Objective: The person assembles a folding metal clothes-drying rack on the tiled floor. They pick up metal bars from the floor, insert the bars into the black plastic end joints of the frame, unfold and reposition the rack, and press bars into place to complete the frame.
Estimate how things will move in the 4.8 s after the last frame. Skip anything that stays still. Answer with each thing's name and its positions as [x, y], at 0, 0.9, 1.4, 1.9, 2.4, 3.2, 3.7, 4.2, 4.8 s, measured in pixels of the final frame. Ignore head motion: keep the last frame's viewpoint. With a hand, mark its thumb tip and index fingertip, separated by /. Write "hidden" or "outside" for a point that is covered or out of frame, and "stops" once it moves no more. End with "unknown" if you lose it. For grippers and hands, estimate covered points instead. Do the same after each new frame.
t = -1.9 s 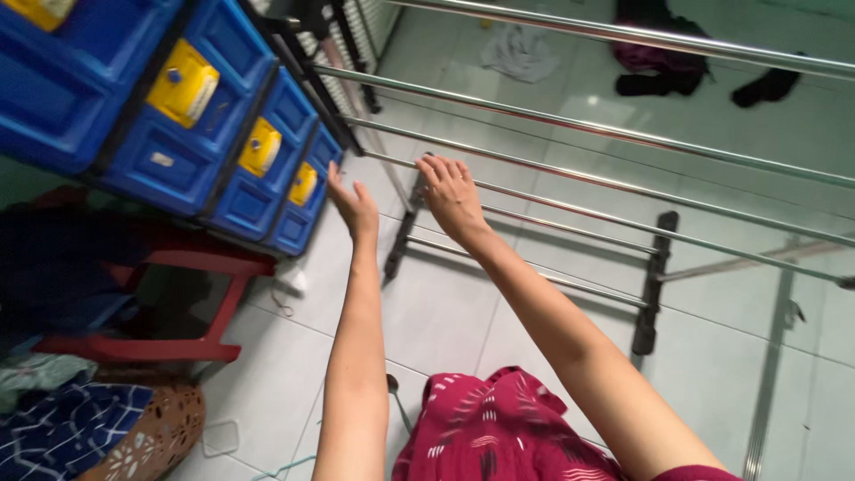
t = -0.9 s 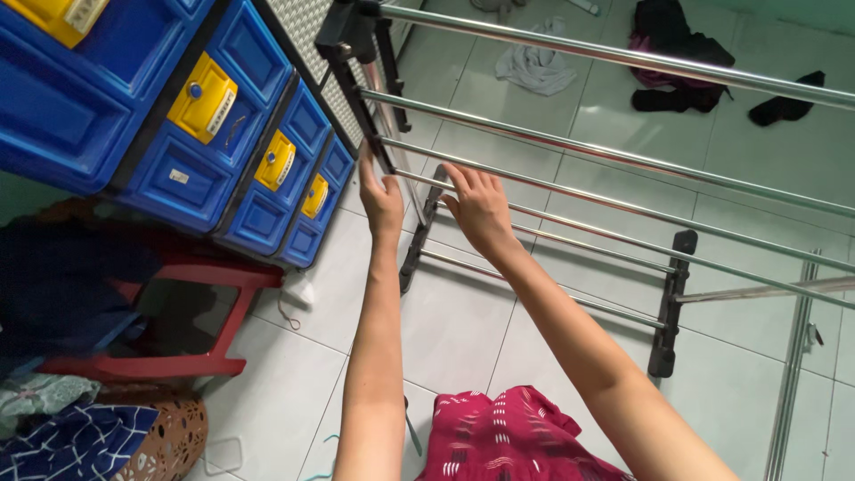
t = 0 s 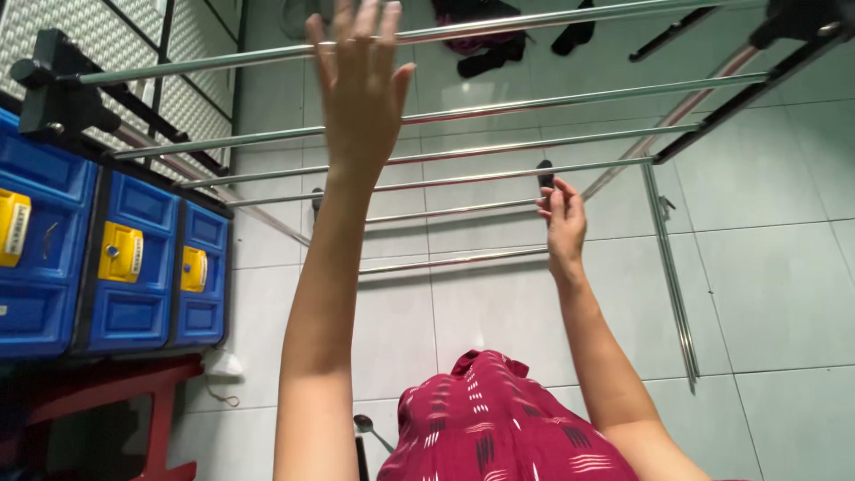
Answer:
metal drying rack with black joints: [434, 154] [433, 150] [455, 157] [421, 194] [390, 159] [409, 184] [396, 183] [440, 167] [462, 167]
left hand: [407, 63]/[392, 16] outside/[434, 3] outside [325, 310]/[306, 307] [234, 224]/[266, 223] [286, 262]/[303, 257] [363, 299]/[369, 293] [497, 249]/[482, 242] [502, 287]/[495, 246]
right hand: [558, 191]/[555, 179] [504, 203]/[499, 191] [508, 200]/[499, 186] [388, 238]/[381, 219] [326, 258]/[359, 217] [360, 241]/[396, 203] [409, 232]/[417, 195] [511, 173]/[474, 151] [496, 280]/[526, 260]

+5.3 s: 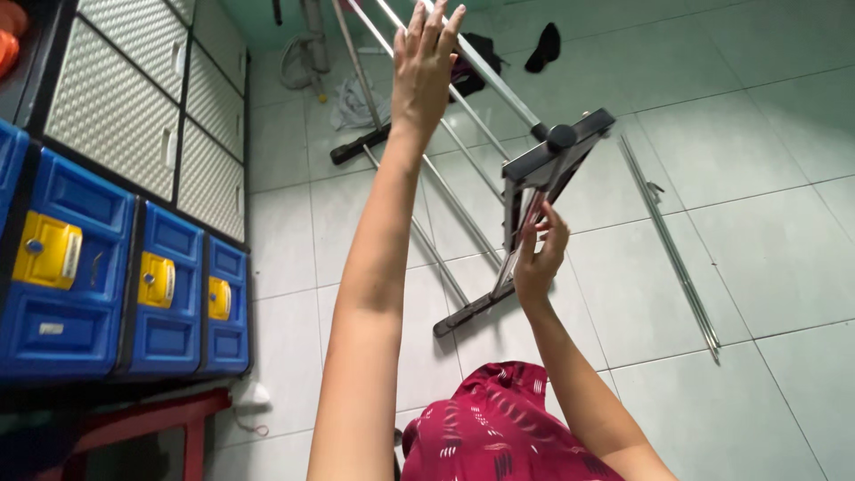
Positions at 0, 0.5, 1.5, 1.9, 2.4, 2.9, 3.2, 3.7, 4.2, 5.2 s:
metal drying rack with black joints: [461, 154] [474, 140] [441, 124] [414, 129] [430, 124] [438, 136] [443, 144] [430, 144] stops
thin chrome bar: [667, 244] [667, 244] [667, 244] [667, 244] [667, 244] [667, 244] [667, 244] [667, 244] [667, 244] [648, 212]
left hand: [446, 55]/[451, 19] [481, 29]/[476, 23] [539, 30]/outside [358, 164]/[340, 143] [262, 173]/[239, 157] [254, 174]/[251, 176] [254, 190]/[248, 188] [443, 215]/[442, 211] [647, 256]/[643, 233] [630, 299]/[623, 276]
right hand: [521, 224]/[542, 204] [565, 206]/[576, 191] [677, 101]/[675, 99] [464, 163]/[467, 140] [410, 141]/[406, 128] [420, 137]/[419, 135] [420, 144]/[418, 138] [467, 204]/[478, 172] [646, 247]/[619, 244] [666, 282]/[668, 276]

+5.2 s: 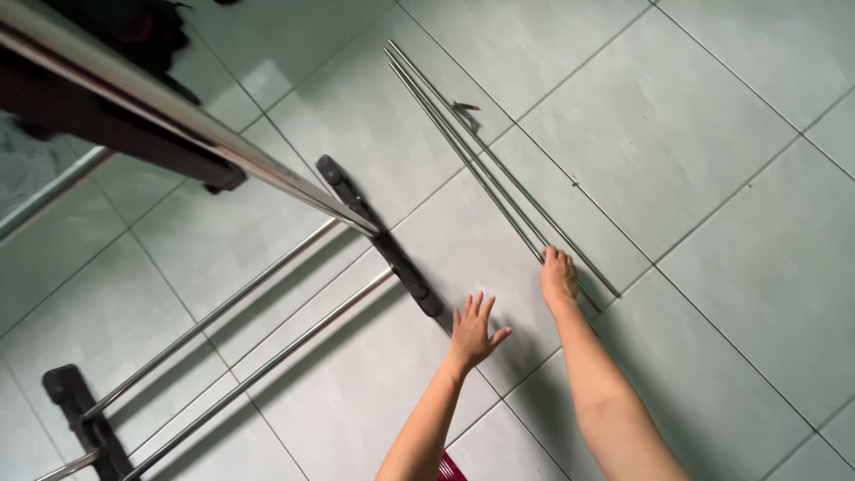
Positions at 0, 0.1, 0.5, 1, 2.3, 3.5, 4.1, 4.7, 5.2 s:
thin chrome bar: [481, 180] [485, 185] [419, 136] [385, 82] outside outside outside outside outside
left hand: [510, 331]/[489, 296] [507, 333]/[487, 299] [475, 311]/[463, 290] [390, 317]/[400, 311] outside outside outside outside outside
right hand: [546, 260]/[544, 251] [540, 267]/[542, 255] [489, 310]/[496, 305] [427, 342]/[431, 327] outside outside outside outside outside

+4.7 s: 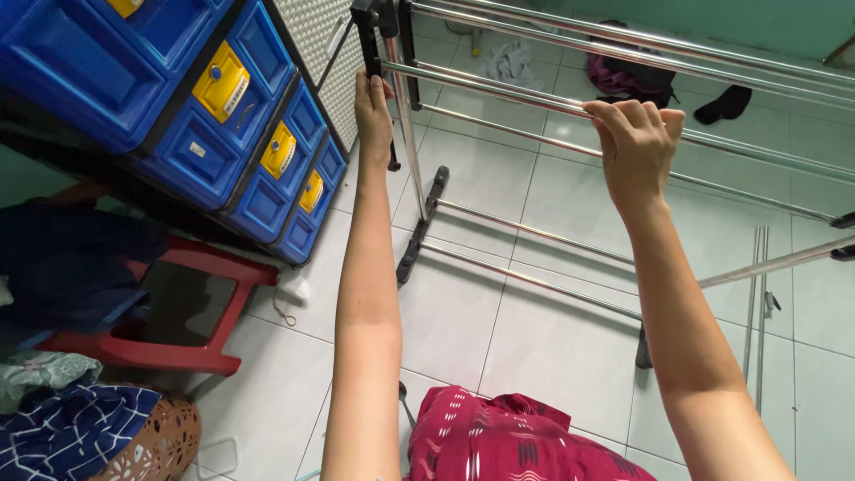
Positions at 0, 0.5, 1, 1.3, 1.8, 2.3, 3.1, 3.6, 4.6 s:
thin chrome bar: [635, 123] [633, 119] [637, 130] [643, 154] [597, 145] [589, 138] [582, 148] [605, 140] [591, 132]
left hand: [375, 76]/[389, 70] [377, 75]/[391, 75] [403, 87]/[381, 63] [566, 124]/[594, 99] [566, 107]/[572, 103] [575, 100]/[572, 100] [560, 101]/[559, 102] [782, 219]/[853, 168] outside
right hand: [593, 116]/[588, 113] [598, 111]/[588, 110] [597, 114]/[590, 109] [606, 129]/[608, 109] outside outside outside outside outside

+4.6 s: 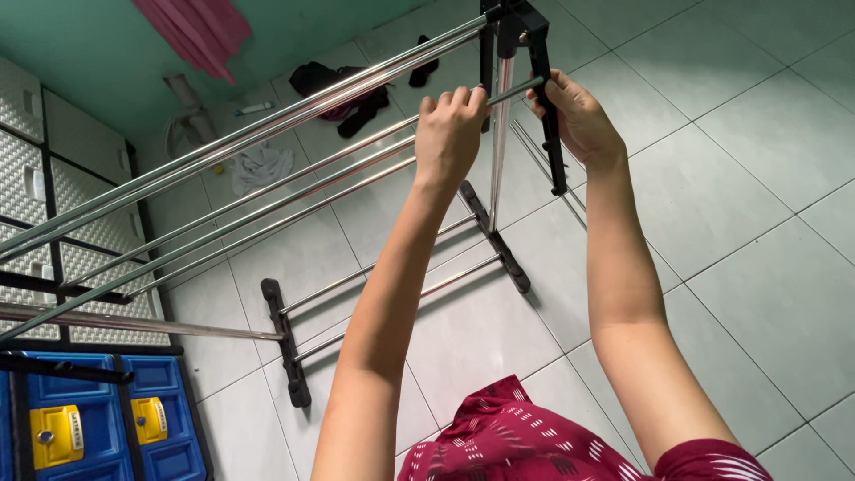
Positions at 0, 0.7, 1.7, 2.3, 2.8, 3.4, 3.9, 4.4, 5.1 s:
thin chrome bar: [307, 191] [302, 198] [299, 199] stops
thin chrome bar: [574, 212] [574, 212] [574, 212] [574, 212] [574, 212] [574, 212] [616, 148] [581, 140] [416, 290]
left hand: [487, 111]/[476, 106] [479, 115]/[471, 116] [472, 118]/[470, 119] [474, 111]/[466, 112] [517, 169]/[503, 130] [578, 280]/[580, 252] [569, 282]/[569, 260] [539, 276]/[535, 266] [372, 309]/[368, 312]
right hand: [549, 80]/[533, 81] [546, 79]/[529, 83] [543, 79]/[529, 80] [528, 86]/[515, 81] [579, 143]/[572, 128] [587, 260]/[596, 248] [602, 279]/[610, 270] [545, 273]/[549, 269] [431, 291]/[441, 272]

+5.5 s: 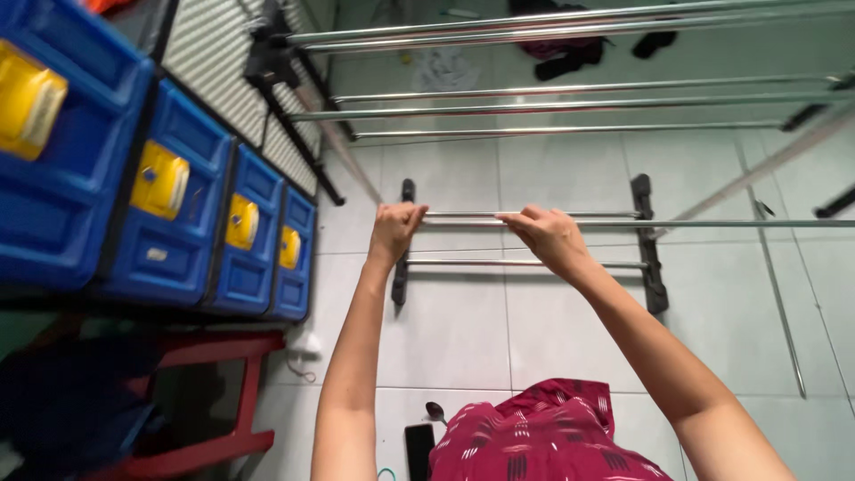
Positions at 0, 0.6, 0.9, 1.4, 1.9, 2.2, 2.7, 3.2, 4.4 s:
thin chrome bar: [628, 223] [504, 194] [497, 192] [505, 208] [507, 186] [514, 187] [566, 179] [578, 183] [706, 135]
left hand: [429, 207]/[418, 223] [300, 181]/[276, 169] [303, 182]/[286, 167] [302, 180]/[290, 167] [303, 183]/[294, 170] [302, 182]/[294, 170] [421, 175]/[423, 152] [408, 178]/[413, 166] [675, 185]/[669, 179]
right hand: [511, 230]/[500, 216] [424, 184]/[412, 176] [406, 177]/[395, 170] [417, 186]/[407, 180] [411, 178]/[406, 175] [408, 178]/[403, 175] [437, 181]/[430, 167] [651, 197]/[647, 182] outside/[845, 165]

